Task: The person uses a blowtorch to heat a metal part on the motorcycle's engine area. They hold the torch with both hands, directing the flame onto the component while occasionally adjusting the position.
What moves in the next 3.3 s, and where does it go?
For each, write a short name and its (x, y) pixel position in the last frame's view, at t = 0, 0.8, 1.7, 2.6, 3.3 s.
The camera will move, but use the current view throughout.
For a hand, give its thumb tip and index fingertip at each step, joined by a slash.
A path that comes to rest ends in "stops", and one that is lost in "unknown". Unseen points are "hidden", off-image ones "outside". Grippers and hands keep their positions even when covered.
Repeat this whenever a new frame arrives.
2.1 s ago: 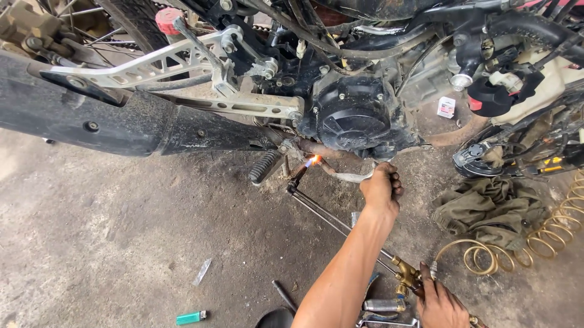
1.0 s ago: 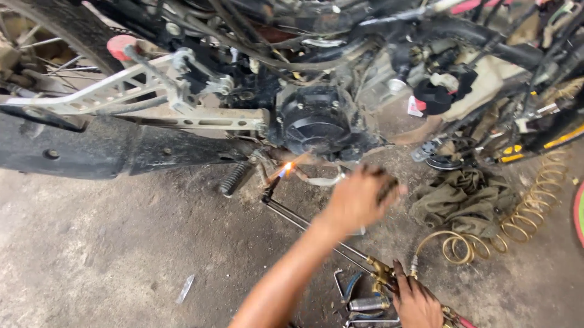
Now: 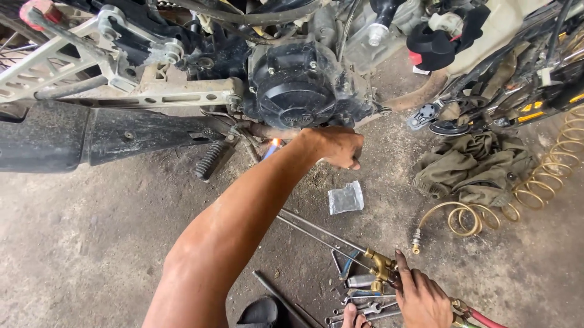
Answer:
gas torch with brass valves: (342, 248) (342, 241) (343, 243) (351, 227) (342, 235)
left hand: (356, 168)/(349, 164) (367, 161)/(344, 163) (369, 161)/(344, 163) (366, 166)/(358, 163) (352, 170)/(334, 173)
right hand: (395, 280)/(401, 252) (390, 283)/(399, 246) (391, 283)/(397, 248) (395, 252)/(389, 229) (382, 271)/(388, 241)

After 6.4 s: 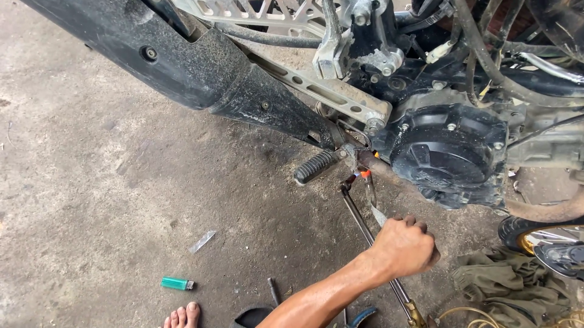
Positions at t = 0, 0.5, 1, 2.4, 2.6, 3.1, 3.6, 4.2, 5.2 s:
gas torch with brass valves: hidden hidden (377, 279) (387, 286) (389, 288) (386, 289) (386, 287) (387, 285) (380, 270)
silver motorcycle brake pedal: (378, 215) (381, 216) (383, 224) (392, 217) (395, 216) (398, 216) (400, 215) (400, 216) (407, 225)
left hand: (431, 252)/(416, 255) (432, 251)/(427, 241) outside (439, 252)/(445, 243) (441, 249)/(449, 239) (451, 243)/(460, 230) (455, 239)/(461, 226) (444, 240)/(462, 226) outside

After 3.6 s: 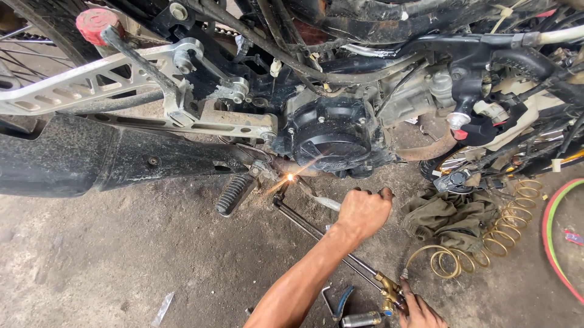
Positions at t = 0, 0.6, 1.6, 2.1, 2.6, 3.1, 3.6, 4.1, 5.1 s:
gas torch with brass valves: (354, 263) (355, 260) (336, 255) (339, 257) (346, 262) (341, 256) (346, 257) (349, 262) (348, 263)
left hand: (379, 202)/(381, 188) (373, 206)/(382, 187) (393, 300)/(381, 291) (401, 295)/(388, 282) (385, 243)/(391, 224) (390, 215)/(388, 209) (411, 205)/(394, 209) (409, 194)/(392, 207) (410, 188)/(395, 203)
right hand: (403, 307)/(403, 278) (400, 308)/(404, 278) (378, 293)/(385, 268) (382, 296)/(389, 269) (385, 299)/(394, 271) (390, 290)/(390, 270) (396, 293)/(391, 270) stops

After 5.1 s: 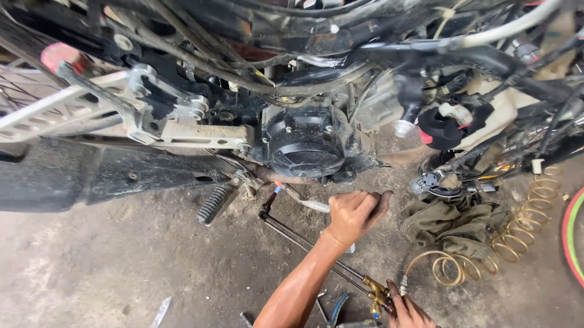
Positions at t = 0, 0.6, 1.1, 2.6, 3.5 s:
gas torch with brass valves: (343, 271) (337, 259) (331, 261) (249, 293) (181, 291)
left hand: (386, 194)/(372, 210) (376, 294)/(364, 296) (333, 294)/(329, 294) outside outside
right hand: (394, 305)/(389, 282) (383, 301)/(389, 272) (375, 308)/(382, 277) outside outside

